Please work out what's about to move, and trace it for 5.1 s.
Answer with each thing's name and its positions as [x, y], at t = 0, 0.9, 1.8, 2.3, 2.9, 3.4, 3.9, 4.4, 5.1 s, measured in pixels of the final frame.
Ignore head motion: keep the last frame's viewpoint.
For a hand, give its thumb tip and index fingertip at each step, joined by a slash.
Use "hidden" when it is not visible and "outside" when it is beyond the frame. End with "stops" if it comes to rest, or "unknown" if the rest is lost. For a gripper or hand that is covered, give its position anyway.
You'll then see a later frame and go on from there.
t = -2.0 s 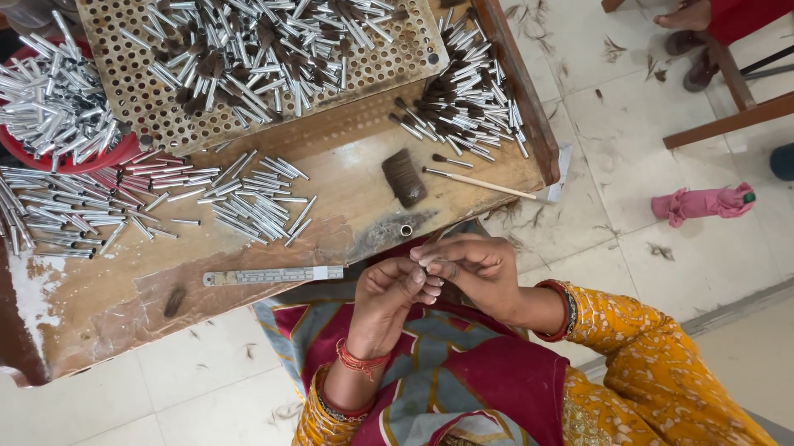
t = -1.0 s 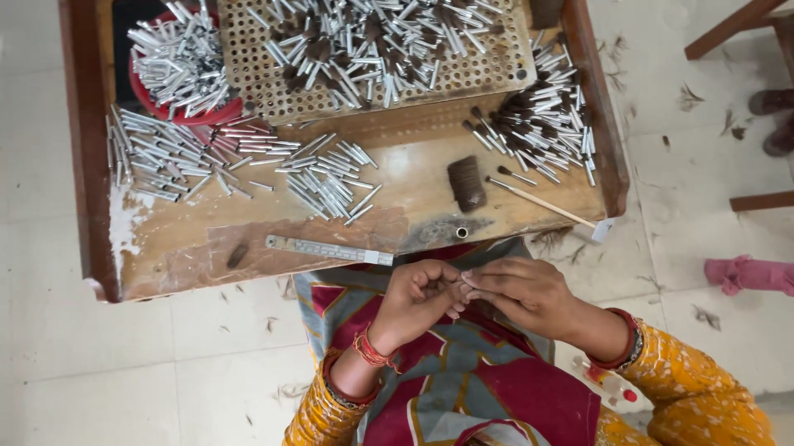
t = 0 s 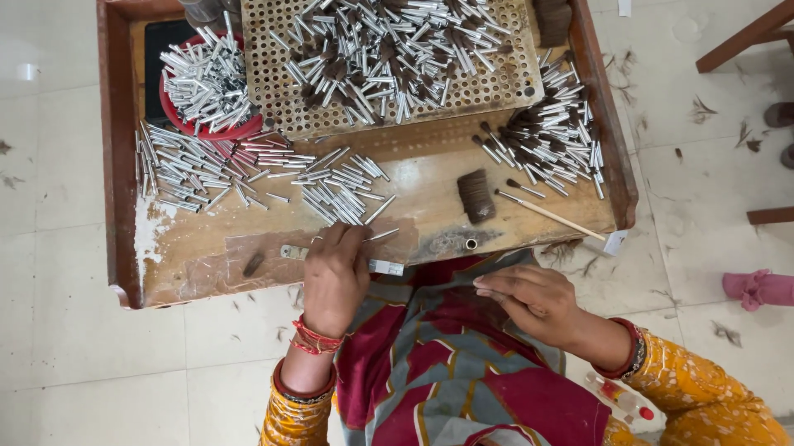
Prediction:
silver ferrule tube: hidden [460, 275] [467, 287] [464, 276] [463, 279] [461, 273] [470, 279] [470, 278] [499, 218]
small tuft of brown bristles: [476, 286] [474, 282] [475, 288] [470, 276] [469, 278] [476, 277] [481, 281] [475, 278] [485, 211]
left hand: [361, 249]/[365, 236] [460, 281]/[455, 255] [460, 282]/[459, 277] [456, 270]/[452, 265] [458, 274]/[454, 271] [459, 276]/[454, 266] [461, 278]/[458, 272] [459, 278]/[456, 272] [428, 248]/[429, 241]
right hand: [492, 291]/[482, 281] [494, 288]/[489, 277] [495, 293]/[487, 279] [487, 283]/[480, 269] [485, 290]/[475, 269] [491, 294]/[483, 265] [491, 295]/[486, 272] [479, 298]/[480, 264] [526, 238]/[522, 217]

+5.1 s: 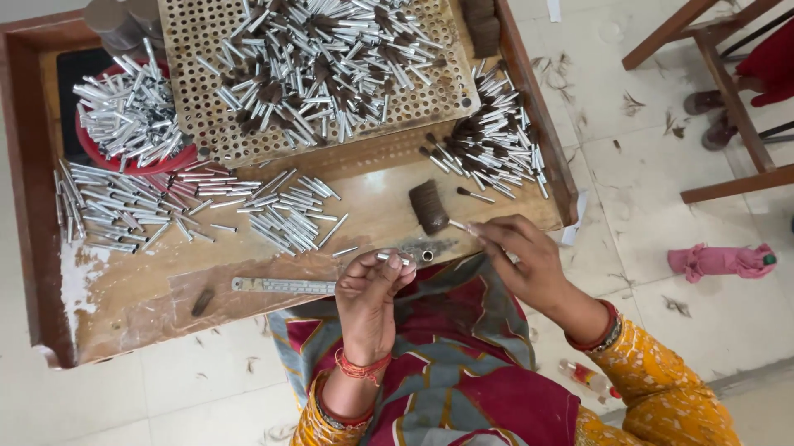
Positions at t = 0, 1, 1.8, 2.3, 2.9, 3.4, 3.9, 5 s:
silver ferrule tube: [459, 225] [469, 218] [436, 270] [438, 271] [422, 281] [386, 285] [381, 280] [400, 291]
small tuft of brown bristles: [444, 219] [450, 212] hidden hidden hidden [374, 286] [369, 280] [388, 292]
left hand: [391, 262]/[392, 256] [407, 265]/[403, 253] [436, 286]/[435, 277] [439, 286]/[435, 276] [415, 306]/[409, 298] [344, 296]/[338, 280] [344, 295]/[338, 276] [391, 306]/[386, 296]
right hand: [486, 242]/[480, 222] [492, 245]/[475, 228] [440, 273]/[442, 265] [440, 266]/[445, 264] [426, 294]/[427, 287] [402, 292]/[387, 281] [397, 290]/[378, 280] [410, 296]/[409, 288]

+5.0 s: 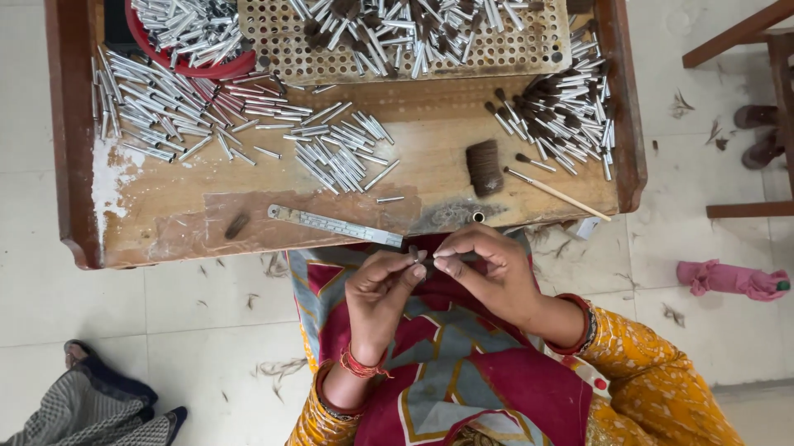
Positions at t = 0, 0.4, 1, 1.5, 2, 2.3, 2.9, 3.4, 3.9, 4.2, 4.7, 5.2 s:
silver ferrule tube: [431, 258] [432, 261] [437, 269] [432, 267] [436, 284] [452, 276] hidden hidden hidden hidden hidden hidden
small tuft of brown bristles: hidden hidden hidden hidden hidden hidden hidden hidden hidden [495, 215] [487, 223] [488, 255]
left hand: [417, 271]/[414, 260] [430, 279]/[425, 269] [437, 281]/[432, 272] [433, 279]/[430, 270] [438, 286]/[436, 277] [452, 284]/[450, 278] [479, 181]/[482, 150] [487, 196]/[494, 148] [483, 203]/[487, 143] [481, 195]/[485, 140] [437, 206]/[424, 171] [477, 260]/[478, 253]
right hand: [442, 265]/[442, 257] [445, 263]/[443, 254] [442, 264]/[444, 260] [444, 257]/[447, 254] [444, 266]/[439, 257] [463, 266]/[467, 262] [531, 223]/[511, 203] [517, 232]/[502, 208] [502, 228]/[495, 212] [503, 234]/[504, 226] [505, 244]/[496, 222] [506, 266]/[501, 252]

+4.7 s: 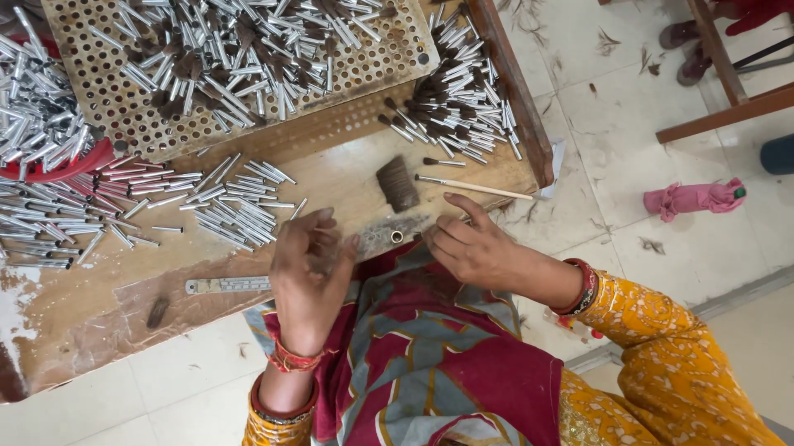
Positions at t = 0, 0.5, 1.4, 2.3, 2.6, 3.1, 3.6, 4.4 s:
small tuft of brown bristles: [422, 237] [425, 271] [428, 246] [408, 240] [406, 245] hidden hidden hidden
left hand: [357, 241]/[331, 212] [417, 278]/[418, 271] [395, 263]/[387, 256] [400, 254]/[397, 235] [399, 257]/[378, 223] [392, 261]/[369, 223] [306, 251]/[299, 251] [394, 262]/[378, 251]
right hand: [445, 252]/[429, 233] [444, 279]/[435, 268] [442, 251]/[438, 246] [422, 254]/[411, 227] [421, 265]/[403, 234] [414, 255]/[405, 236] [408, 245]/[405, 227] [411, 248]/[400, 230]

